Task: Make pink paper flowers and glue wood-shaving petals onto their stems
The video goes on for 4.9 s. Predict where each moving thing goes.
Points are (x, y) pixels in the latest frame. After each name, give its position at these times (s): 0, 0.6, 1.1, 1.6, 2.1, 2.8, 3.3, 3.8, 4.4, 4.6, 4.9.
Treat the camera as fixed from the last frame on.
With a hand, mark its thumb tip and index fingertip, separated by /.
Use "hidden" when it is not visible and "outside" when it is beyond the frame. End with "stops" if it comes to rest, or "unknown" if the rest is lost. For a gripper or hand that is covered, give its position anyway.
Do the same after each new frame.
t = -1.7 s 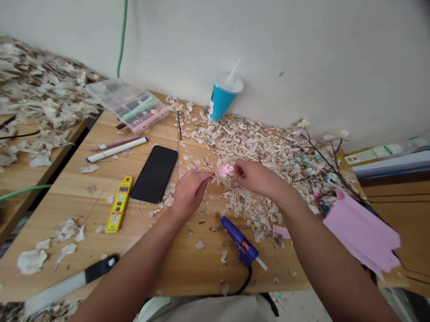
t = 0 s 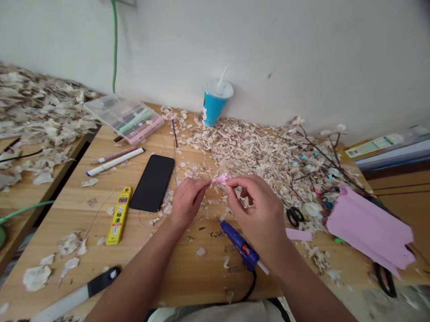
pink paper flower on a twig stem: (222, 180) (223, 178) (222, 178) (223, 177) (223, 178) (220, 171) stops
right hand: (233, 189)/(229, 187) (232, 185)/(227, 184) (231, 183)/(229, 182) (235, 185)/(235, 178) (232, 186)/(228, 186) (252, 174)/(248, 175) (234, 183)/(238, 180) (241, 176)/(239, 176) (231, 179)/(232, 178) (238, 177)/(238, 178) (236, 178)/(239, 178)

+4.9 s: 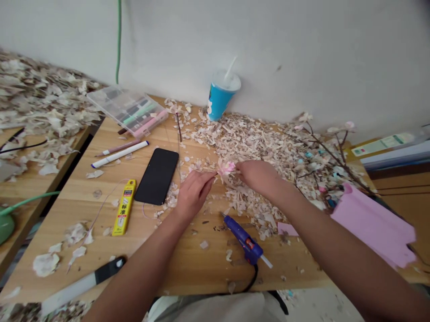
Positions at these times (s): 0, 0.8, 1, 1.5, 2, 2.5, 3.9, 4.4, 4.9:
pale wood-shaving petal: hidden hidden hidden hidden hidden hidden hidden (250, 163) (253, 174)
right hand: (241, 174)/(244, 173) (250, 168)/(249, 170) (243, 175)/(242, 175) (245, 167)/(244, 169) (250, 166)/(250, 165) (244, 169)/(236, 172) unknown

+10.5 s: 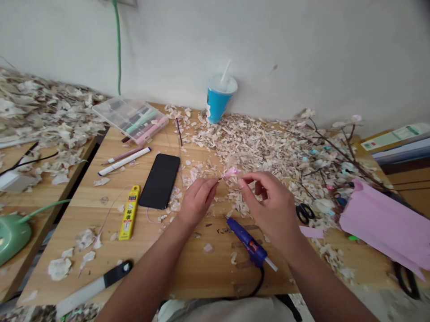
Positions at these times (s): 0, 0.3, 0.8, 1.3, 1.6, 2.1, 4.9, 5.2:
pink paper flower on a twig stem: (230, 173) (230, 172) (231, 174) (231, 174) (232, 174) (232, 175) (305, 196) (297, 206)
left hand: (216, 187)/(220, 180) (216, 188)/(220, 180) (216, 189)/(221, 181) (217, 188)/(221, 180) (216, 188)/(221, 181) (217, 188)/(222, 182) (274, 223)/(290, 216) (272, 233)/(287, 225)

